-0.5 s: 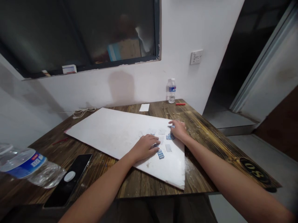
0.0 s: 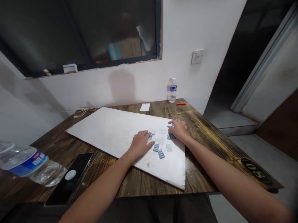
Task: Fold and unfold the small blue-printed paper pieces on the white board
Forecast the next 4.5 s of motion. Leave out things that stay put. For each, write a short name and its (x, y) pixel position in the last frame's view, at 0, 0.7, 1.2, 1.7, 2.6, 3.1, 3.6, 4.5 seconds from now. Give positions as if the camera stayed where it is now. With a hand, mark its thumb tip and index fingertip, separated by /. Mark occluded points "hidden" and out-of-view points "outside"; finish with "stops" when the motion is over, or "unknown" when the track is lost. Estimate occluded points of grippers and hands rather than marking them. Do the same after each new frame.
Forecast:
left hand: (153, 142)/(152, 134) (152, 139)/(152, 138) (145, 138)/(147, 133) (141, 137)/(146, 134) (153, 145)/(147, 133) (128, 127)/(130, 125) (133, 127)/(133, 127) (155, 143)/(155, 137)
right hand: (170, 126)/(168, 124) (159, 134)/(154, 133) (159, 134)/(156, 132) (159, 133)/(157, 130) (159, 133)/(157, 130) (159, 133)/(157, 130) (161, 129)/(158, 130) (165, 124)/(162, 125)

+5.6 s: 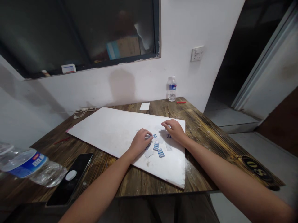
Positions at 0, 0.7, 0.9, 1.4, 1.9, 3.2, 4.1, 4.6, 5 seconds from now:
right hand: (163, 123)/(161, 125) (162, 125)/(161, 127) (161, 127)/(160, 128) (157, 133)/(157, 133) (158, 134)/(158, 135) (155, 140)/(155, 141) (156, 139)/(154, 138) (158, 138)/(154, 138) (159, 137)/(153, 137)

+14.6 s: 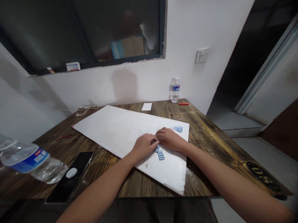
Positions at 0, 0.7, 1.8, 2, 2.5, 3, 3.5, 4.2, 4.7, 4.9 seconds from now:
blue-printed paper piece: (156, 141) (156, 141) (156, 142) (156, 142) (156, 143) (156, 143) (156, 142) (154, 137) (147, 134) (147, 134)
left hand: (158, 143)/(157, 144) (158, 144)/(157, 145) (159, 146)/(158, 146) (159, 146)/(158, 146) (158, 147)/(158, 146) (159, 147)/(158, 146) (158, 144)/(158, 145) (154, 137)/(152, 141) (152, 132)/(149, 138) (151, 131)/(150, 137)

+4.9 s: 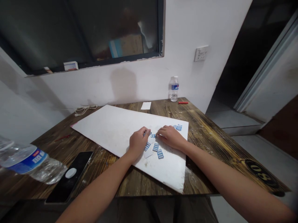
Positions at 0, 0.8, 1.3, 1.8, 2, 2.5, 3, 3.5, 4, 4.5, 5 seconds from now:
blue-printed paper piece: (147, 133) (146, 130) (148, 132) (149, 133) (150, 133) (152, 135) (154, 135) (154, 138) (153, 138) (152, 139) hidden
blue-printed paper piece: (160, 154) (160, 154) (160, 154) (160, 154) (160, 154) (160, 154) (160, 154) (157, 145) stops
blue-printed paper piece: (156, 147) (156, 147) (156, 147) (156, 147) (156, 147) (156, 147) (156, 146) (155, 141) (155, 141) (155, 141) hidden
left hand: (150, 130)/(149, 136) (146, 130)/(148, 129) (147, 131)/(151, 131) (147, 131)/(150, 131) (148, 132)/(151, 131) (149, 134)/(145, 128) (160, 151)/(156, 133) (156, 144)/(156, 134) (154, 140)/(157, 139) (159, 148)/(156, 133) (157, 138)/(150, 149)
right hand: (158, 136)/(157, 136) (162, 128)/(160, 129) (168, 124)/(166, 122) (168, 125)/(167, 122) (167, 125)/(165, 123) (161, 128)/(158, 126) (158, 145)/(153, 131) (157, 147)/(152, 132) (158, 140)/(154, 137) (159, 147)/(154, 128) (160, 127)/(166, 138)

